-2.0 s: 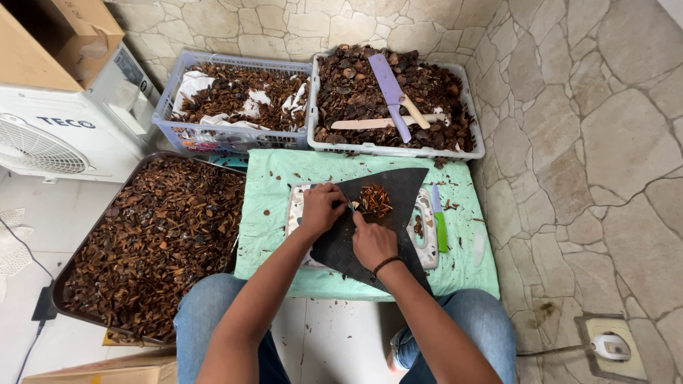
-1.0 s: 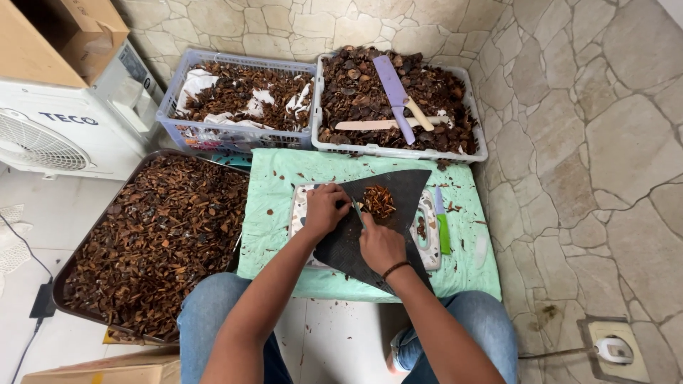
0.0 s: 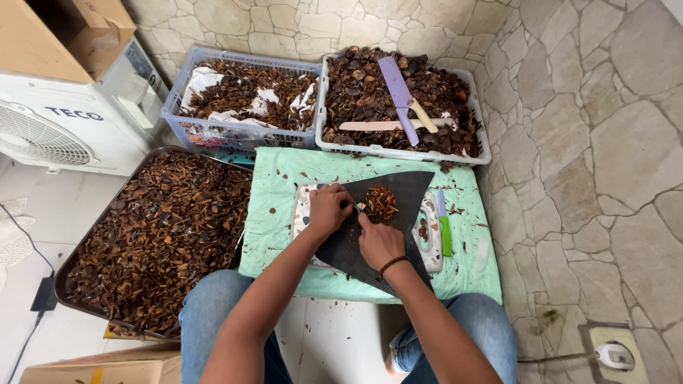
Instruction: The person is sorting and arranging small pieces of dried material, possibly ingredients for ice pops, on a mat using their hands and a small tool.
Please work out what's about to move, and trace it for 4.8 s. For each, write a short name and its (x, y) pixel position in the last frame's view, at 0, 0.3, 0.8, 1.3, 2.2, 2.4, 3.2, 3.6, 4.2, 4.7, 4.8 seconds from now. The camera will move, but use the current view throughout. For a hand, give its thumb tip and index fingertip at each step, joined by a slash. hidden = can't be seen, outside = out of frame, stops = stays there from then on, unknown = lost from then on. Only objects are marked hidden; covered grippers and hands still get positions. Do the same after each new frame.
small light-blue knife: (360, 215) (359, 217) (369, 227) (374, 235) (371, 232) (367, 232) (365, 221) stops
right hand: (364, 231)/(363, 221) (364, 239)/(361, 221) (377, 240)/(378, 228) (383, 245)/(383, 238) (379, 243)/(381, 239) (375, 243)/(377, 238) (370, 234)/(375, 232) (370, 231)/(374, 227) (364, 232)/(368, 225) stops

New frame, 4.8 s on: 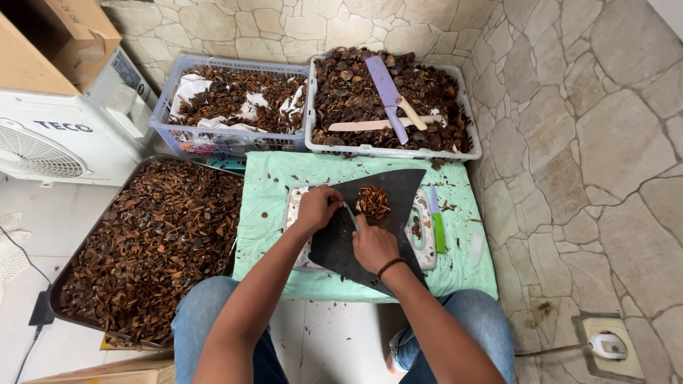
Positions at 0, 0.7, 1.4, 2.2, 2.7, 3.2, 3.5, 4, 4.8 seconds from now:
small light-blue knife: (354, 220) (351, 217) (350, 218) (354, 219) (350, 216) (353, 223) (364, 232) (365, 234) (360, 230)
right hand: (356, 232)/(360, 224) (353, 227)/(356, 218) (355, 236)/(357, 227) (356, 229)/(356, 216) (355, 229)/(356, 222) (358, 240)/(363, 232) (372, 243)/(373, 232) (372, 245)/(374, 238) (368, 242)/(370, 237)

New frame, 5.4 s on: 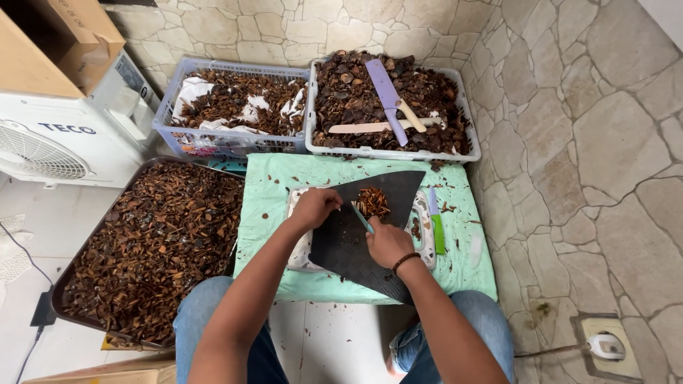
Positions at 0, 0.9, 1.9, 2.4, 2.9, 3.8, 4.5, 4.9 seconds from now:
small light-blue knife: (364, 222) (354, 221) (351, 217) (349, 219) (352, 218) (349, 216) (362, 227) (372, 225)
left hand: (337, 205)/(340, 202) (337, 207)/(338, 196) (341, 207)/(340, 197) (340, 207)/(338, 199) (341, 208)/(341, 196) (340, 208)/(330, 186) (343, 208)/(338, 200) (344, 209)/(344, 204)
right hand: (369, 233)/(375, 231) (357, 232)/(361, 226) (355, 230)/(355, 220) (355, 242)/(355, 229) (356, 229)/(354, 213) (355, 231)/(350, 213) (370, 237)/(368, 226) (379, 233)/(380, 227)

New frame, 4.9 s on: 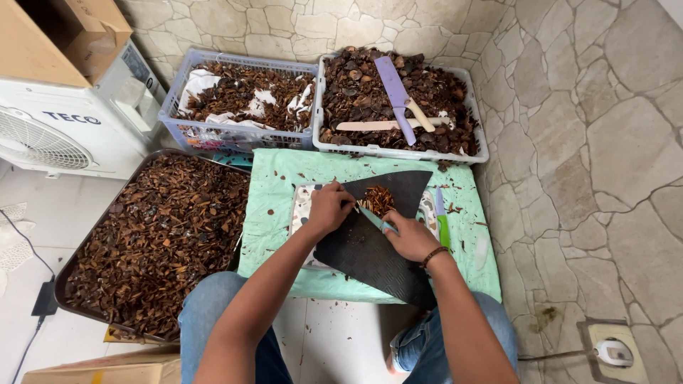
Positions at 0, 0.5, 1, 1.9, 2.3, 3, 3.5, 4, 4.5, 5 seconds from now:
small light-blue knife: (379, 222) (403, 211) (402, 212) (400, 212) (400, 211) (400, 212) (399, 211) (400, 208) stops
small dark dried piece: hidden hidden hidden hidden hidden hidden hidden (123, 229) (108, 229) (102, 232)
left hand: (351, 205)/(351, 201) (315, 177)/(306, 175) (200, 159)/(204, 170) (161, 236)/(154, 230) (155, 234)/(151, 236) (150, 231)/(145, 227) (141, 241)/(130, 232) (128, 232)/(121, 234) (123, 222)/(121, 222) (109, 228)/(104, 230)
right hand: (386, 231)/(386, 224) (403, 219)/(410, 214) (396, 222)/(409, 216) (393, 225)/(407, 215) (392, 224)/(406, 215) (391, 226)/(407, 217) (397, 227)/(407, 216) (402, 224)/(409, 210) stops

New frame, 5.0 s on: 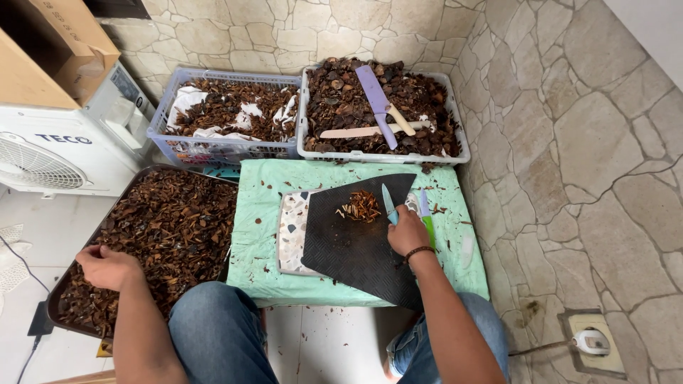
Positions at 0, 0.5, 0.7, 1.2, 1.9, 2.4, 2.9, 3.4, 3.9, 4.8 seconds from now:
small light-blue knife: (391, 209) (352, 231) (360, 226) (358, 229) (353, 225) (344, 221) (343, 220) (345, 223) (352, 225) (343, 220)
small dark dried piece: (94, 252) (233, 188) (300, 197) (329, 210) (328, 213) (334, 214) stops
left hand: (101, 247)/(95, 249) (235, 190)/(235, 186) (296, 198)/(298, 194) (329, 212)/(327, 209) (328, 216)/(328, 209) (333, 217)/(331, 212) stops
right hand: (392, 226)/(399, 211) (358, 243)/(357, 231) (370, 241)/(370, 230) (365, 243)/(366, 232) (357, 241)/(362, 230) (349, 237)/(347, 217) (351, 237)/(347, 215) (357, 240)/(348, 221) (358, 240)/(355, 223) (353, 235)/(348, 221)

